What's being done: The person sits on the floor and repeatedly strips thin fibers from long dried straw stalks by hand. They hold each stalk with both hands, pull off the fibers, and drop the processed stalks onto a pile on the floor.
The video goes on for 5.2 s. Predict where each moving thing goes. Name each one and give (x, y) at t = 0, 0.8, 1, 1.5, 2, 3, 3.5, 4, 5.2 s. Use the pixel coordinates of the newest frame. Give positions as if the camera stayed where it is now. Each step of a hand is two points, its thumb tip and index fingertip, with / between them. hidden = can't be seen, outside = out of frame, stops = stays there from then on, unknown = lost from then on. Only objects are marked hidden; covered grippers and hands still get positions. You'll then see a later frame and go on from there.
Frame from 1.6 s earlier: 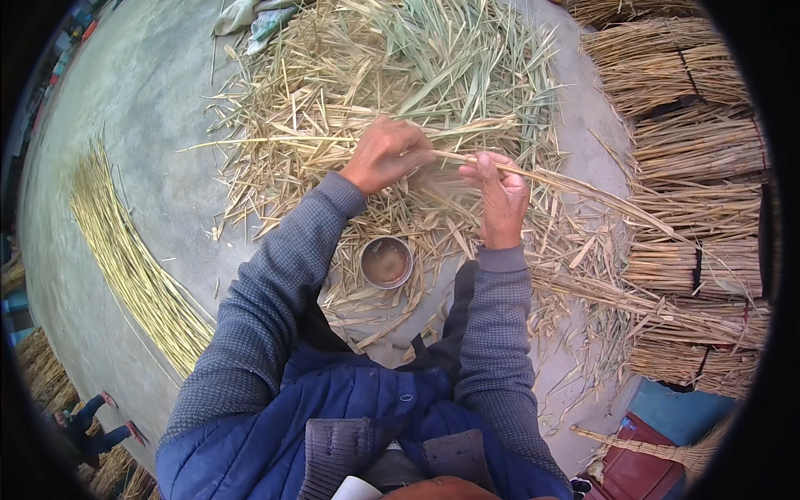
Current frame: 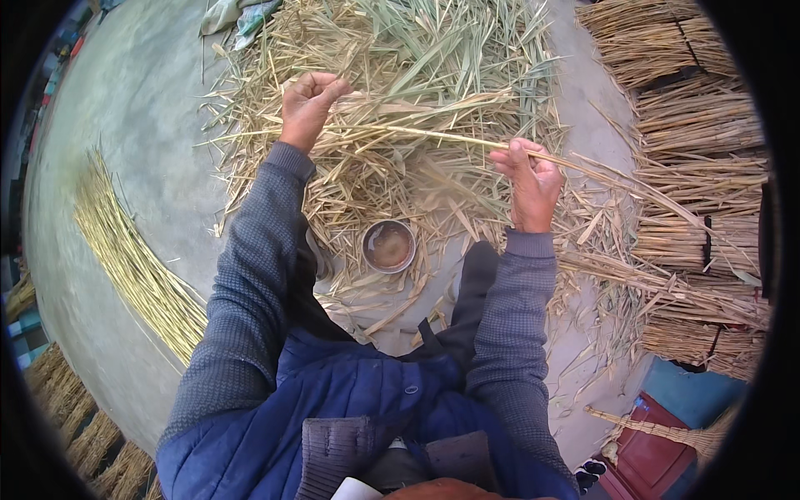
long straw stalk: (440, 135) (441, 133) (437, 129) (440, 137) (438, 130) (432, 142) (431, 143) (421, 135) (438, 135)
dry tan leaf sheath: (600, 175) (529, 143) (501, 102) hidden hidden hidden hidden hidden hidden
left hand: (348, 86)/(344, 83) (417, 136)/(412, 126) (390, 132)/(385, 125) (342, 124)/(336, 121) (398, 128)/(392, 121) (432, 155)/(426, 138) (347, 85)/(337, 78) (398, 123)/(392, 122) (352, 84)/(348, 83)
right hand: (515, 142)/(511, 141) (492, 136)/(487, 136) (556, 140)/(547, 140) (625, 175)/(613, 168) (485, 135)/(486, 131) (460, 139)/(461, 132) (483, 143)/(485, 140) (479, 139)/(479, 134) (507, 134)/(504, 137)

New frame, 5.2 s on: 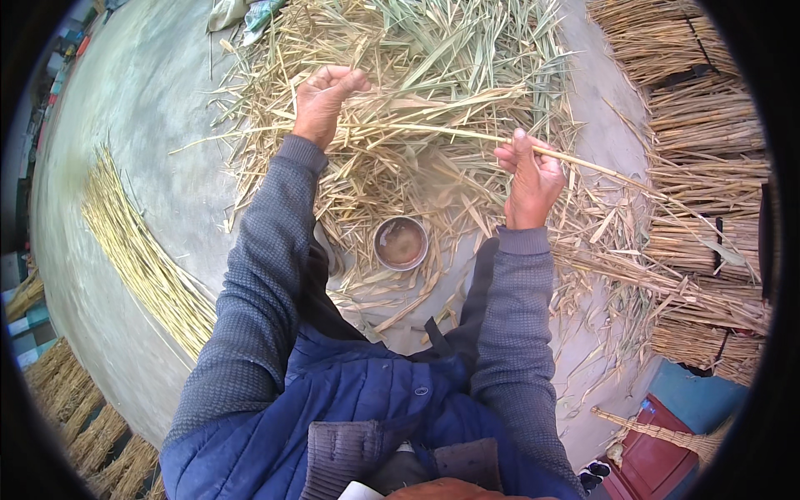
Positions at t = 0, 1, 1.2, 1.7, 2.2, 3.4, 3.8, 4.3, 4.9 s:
long straw stalk: (452, 131) (461, 133) (461, 134) (453, 129) (446, 127) (443, 133) (444, 129) (437, 126) (431, 139)
long green leaf: hidden hidden hidden hidden hidden (595, 166) (603, 174) (539, 125) (520, 88)
left hand: (363, 79)/(359, 77) (451, 142)/(448, 129) (453, 140)/(450, 128) (372, 87)/(361, 74) (394, 90)/(388, 91) (428, 111)/(421, 113) (391, 96)/(379, 82) (409, 135)/(398, 120) (412, 87)/(407, 87)
right hand: (522, 131)/(519, 134) (499, 135)/(493, 134) (496, 136)/(494, 134) (507, 137)/(508, 137) (509, 136)/(507, 139) (496, 134)/(497, 134) (509, 136)/(510, 136) (515, 133)/(512, 131) (497, 140)/(497, 136)

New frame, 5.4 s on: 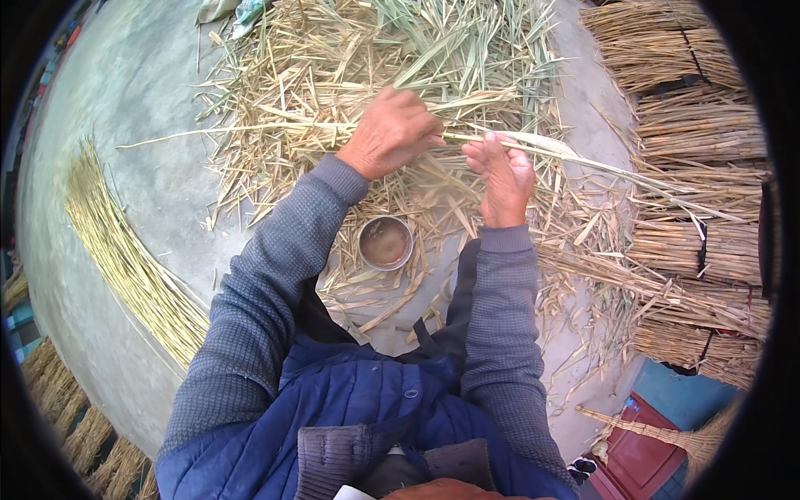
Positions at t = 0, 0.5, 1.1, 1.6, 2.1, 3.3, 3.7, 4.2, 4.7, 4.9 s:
long straw stalk: (438, 135) (433, 125) (438, 144) (439, 142) (434, 138) (440, 151) (435, 143) (425, 149) (430, 140) (432, 147)
long pale green leaf: (562, 152) (535, 147) (540, 138) (563, 77) hidden hidden hidden hidden hidden hidden
left hand: (436, 137)/(432, 123) (392, 125)/(384, 118) (414, 139)/(408, 130) (421, 95)/(414, 92) (434, 142)/(425, 133) (425, 94)/(419, 95) (458, 155)/(451, 144) (393, 108)/(381, 103) (410, 143)/(402, 142) (419, 149)/(411, 147)
right hand: (492, 135)/(489, 134) (516, 141)/(511, 135) (514, 143)/(509, 142) (499, 146)/(498, 143) (488, 139)/(487, 139) (498, 150)/(491, 153) (493, 144)/(488, 147) (499, 151)/(488, 158) (518, 145)/(510, 152) (496, 144)/(498, 148)

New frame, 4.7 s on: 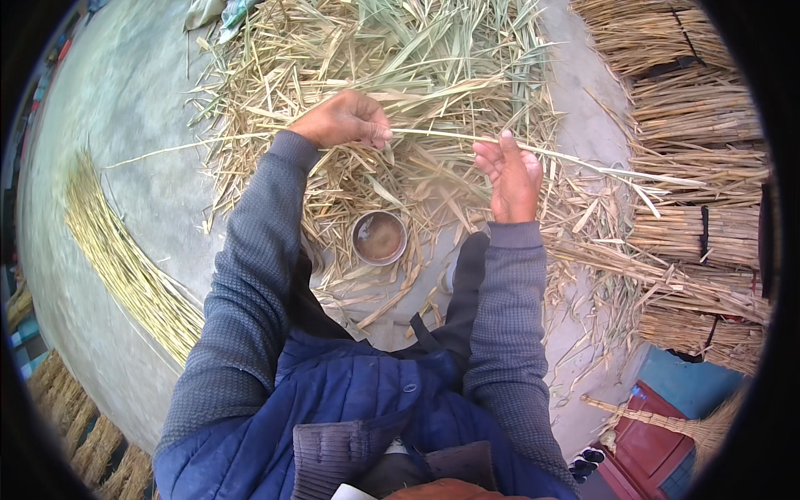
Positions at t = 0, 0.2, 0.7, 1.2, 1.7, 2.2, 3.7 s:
long straw stalk: (412, 131) (414, 138) (262, 129) (155, 223) hidden hidden hidden
left hand: (391, 135)/(385, 134) (401, 141)/(394, 140) (368, 144)/(359, 141) (214, 235)/(207, 235) (216, 377)/(210, 370) (84, 316)/(132, 242) unknown
right hand: (503, 131)/(496, 139) (480, 131)/(483, 135) (463, 165)/(472, 161) (435, 144)/(451, 128) (454, 150)/(472, 115) (557, 223)/(546, 187) (468, 343)/(477, 343)

